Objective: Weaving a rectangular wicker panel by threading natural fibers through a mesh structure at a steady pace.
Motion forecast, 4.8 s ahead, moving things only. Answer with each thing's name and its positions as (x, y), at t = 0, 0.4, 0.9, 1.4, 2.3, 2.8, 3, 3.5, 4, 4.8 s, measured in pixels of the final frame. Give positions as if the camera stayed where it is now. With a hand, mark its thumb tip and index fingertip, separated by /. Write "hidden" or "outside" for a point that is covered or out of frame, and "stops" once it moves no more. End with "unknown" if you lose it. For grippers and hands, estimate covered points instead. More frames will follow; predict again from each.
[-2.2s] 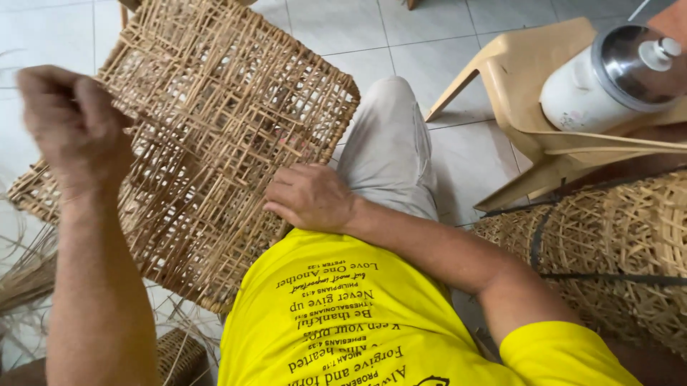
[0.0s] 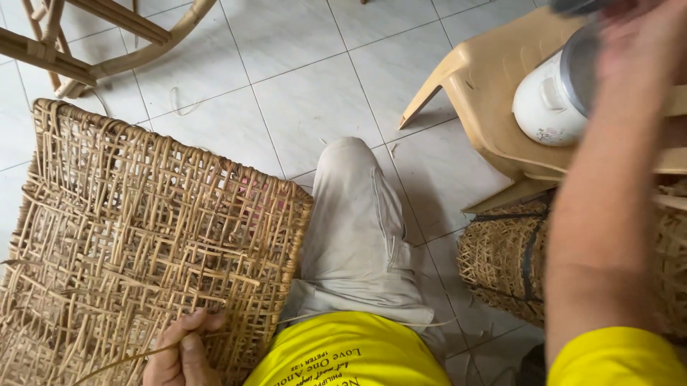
rectangular woven wicker panel: (145, 257) (147, 259) (149, 254) (150, 259) (168, 282) (129, 323) (144, 322) (124, 338) (109, 335) (134, 325)
round metal lid: (585, 6) (500, 67) (492, 62) (490, 68) (419, 235) stops
thin wicker weaving strand: (145, 354) (145, 356) (148, 357) (140, 358) (214, 315) (111, 371) (114, 342) outside outside outside
left hand: (187, 333)/(198, 313) (188, 333)/(198, 311) (189, 330)/(200, 311) (191, 332)/(199, 311) (206, 321)/(230, 300) (183, 353)/(184, 336) (186, 344)/(189, 329) (174, 351)/(177, 341) (175, 374)/(177, 368) (144, 337)/(140, 340)
right hand: outside (493, 86)/(491, 77) (495, 99)/(484, 82) (504, 87)/(473, 88) (313, 195)/(313, 173) (297, 248)/(295, 214) (250, 340)/(237, 343) (228, 361)/(225, 361) (244, 313)/(226, 325) (231, 351)/(213, 347)

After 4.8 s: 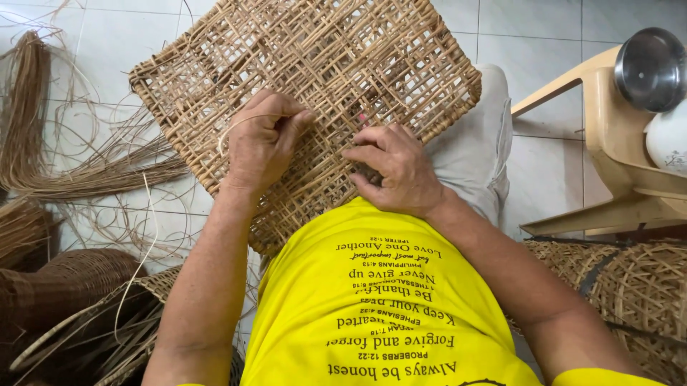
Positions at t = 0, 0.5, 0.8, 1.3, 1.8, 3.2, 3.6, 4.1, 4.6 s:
rectangular woven wicker panel: (306, 99) (300, 97) (301, 98) (294, 94) (294, 95) (289, 101) stops
thin wicker weaving strand: (242, 122) (225, 117) (316, 126) (368, 92) (314, 94) (328, 66) (330, 66) (330, 68) (337, 71)
left hand: (309, 112)/(302, 114) (309, 120)/(301, 120) (315, 129)/(310, 126) (326, 186)/(321, 184) (327, 185)/(317, 185) (336, 181)/(316, 188) (338, 175)/(318, 188) (337, 182)/(320, 187) (213, 187)/(213, 180)
right hand: (352, 172)/(347, 156) (355, 164)/(344, 147) (337, 134)/(321, 127) (336, 137)/(334, 142) (326, 132)/(321, 135) (330, 103)/(334, 110) (325, 103)/(334, 113) (321, 103)/(335, 115) (328, 103)/(336, 111)

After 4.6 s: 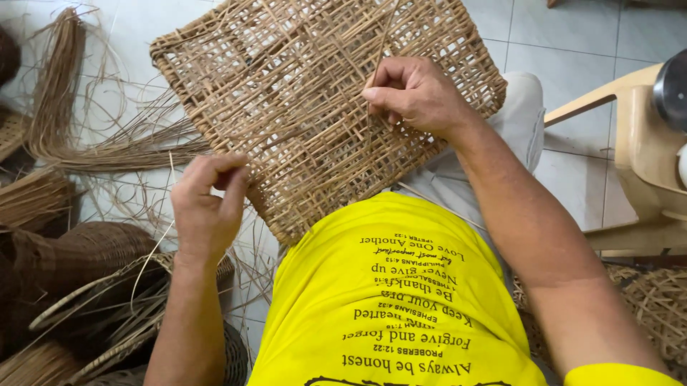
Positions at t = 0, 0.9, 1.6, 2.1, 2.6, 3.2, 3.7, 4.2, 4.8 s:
rectangular woven wicker panel: (325, 86) (325, 90) (326, 88) (327, 90) (326, 91) (327, 87) (326, 89) (342, 90) (337, 91)
thin wicker weaving strand: (378, 62) (375, 73) (376, 63) (375, 67) (375, 68) (380, 60) (383, 59) (349, 72) (340, 102)
left hand: (244, 167)/(245, 161) (339, 189)/(323, 187) (338, 186)/(330, 182) (340, 193)/(333, 194) (361, 169)/(351, 170) (311, 212)/(304, 210) (303, 223)/(299, 216) (337, 162)/(332, 141) (332, 79)/(331, 64)
right hand: (365, 94)/(372, 103) (365, 95)/(372, 104) (363, 96)/(373, 104) (364, 94)/(372, 103) (364, 94)/(371, 103) (366, 93)/(374, 102) (368, 92)/(377, 101) (351, 110)/(360, 120) (355, 137)/(365, 145)

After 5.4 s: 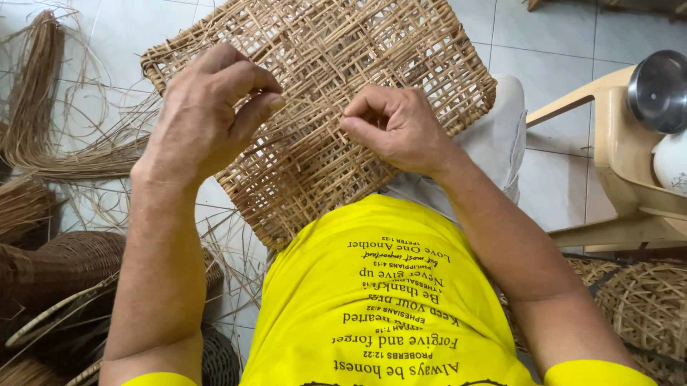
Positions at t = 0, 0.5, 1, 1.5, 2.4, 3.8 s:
thin wicker weaving strand: (309, 107) (294, 92) (363, 117) (398, 155) (412, 154) (385, 175)
left hand: (278, 100)/(272, 89) (257, 74)/(257, 71) (324, 102)/(331, 101) (334, 137)/(331, 131) (336, 175)/(334, 174) (329, 177)/(332, 170)
right hand: (345, 123)/(355, 132) (324, 114)/(333, 121) (348, 131)/(337, 112) (376, 154)/(373, 147) (396, 150)/(395, 145) (378, 173)/(374, 174)

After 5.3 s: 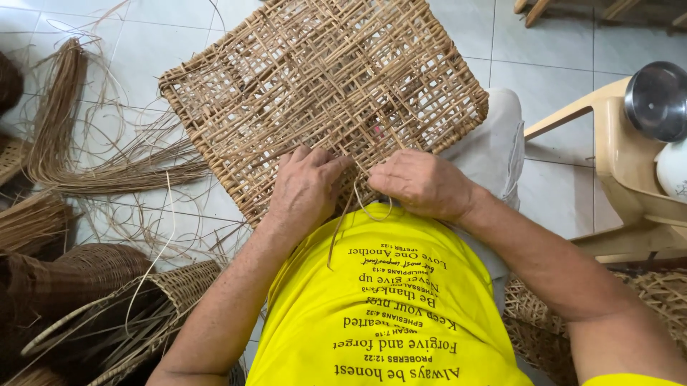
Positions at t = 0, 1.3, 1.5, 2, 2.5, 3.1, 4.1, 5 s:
thin wicker weaving strand: (376, 209) (378, 192) (381, 192) (387, 190) (383, 186) (387, 173) (390, 172) (377, 165)
right hand: (377, 182)/(361, 183) (368, 177)/(359, 173) (372, 177)/(363, 174) (373, 170)/(361, 167) (366, 167)/(355, 169) (370, 164)/(363, 166) (371, 163)/(366, 165) (361, 159)/(362, 162)

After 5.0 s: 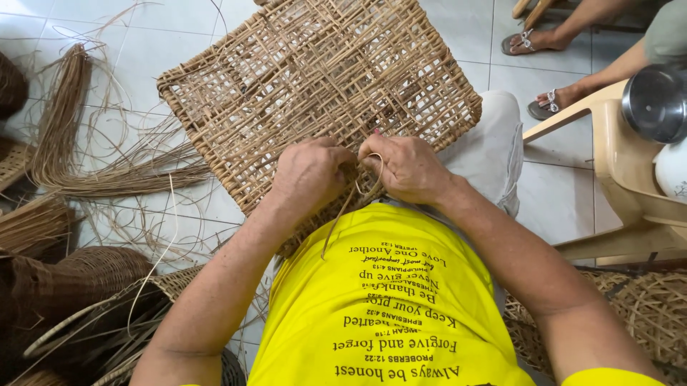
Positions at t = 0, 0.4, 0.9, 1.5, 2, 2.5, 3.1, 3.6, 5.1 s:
thin wicker weaving strand: (378, 166) (379, 167) (373, 171) (373, 208) (371, 208) (377, 196) (377, 201) (377, 201) (382, 180)
left hand: (342, 175)/(349, 169) (345, 178)/(348, 172) (343, 175)/(344, 175) (346, 171)/(349, 171) (346, 171)/(348, 165) (348, 165)/(347, 164) (350, 169)/(343, 173) (352, 171)/(351, 167) (337, 160)/(331, 161)
right hand: (362, 160)/(363, 163) (365, 157)/(366, 159) (357, 158)/(359, 164) (370, 182)/(367, 183) (364, 181)/(365, 181) (362, 171)/(357, 172) (370, 175)/(366, 177) (368, 174)/(367, 177) (360, 169)/(362, 167)

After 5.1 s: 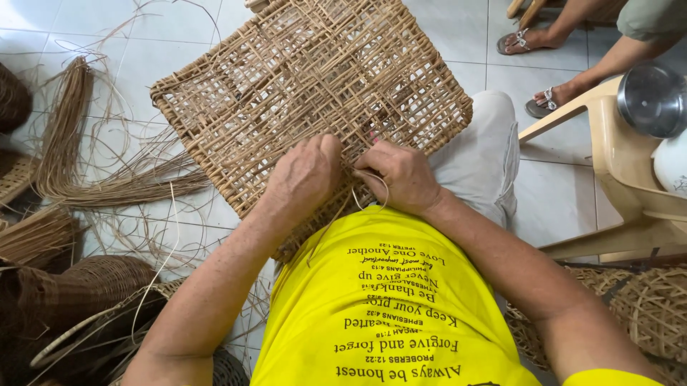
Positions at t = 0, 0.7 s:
thin wicker weaving strand: (378, 182) (288, 132)
left hand: (333, 164)/(327, 164) (226, 73)/(227, 72)

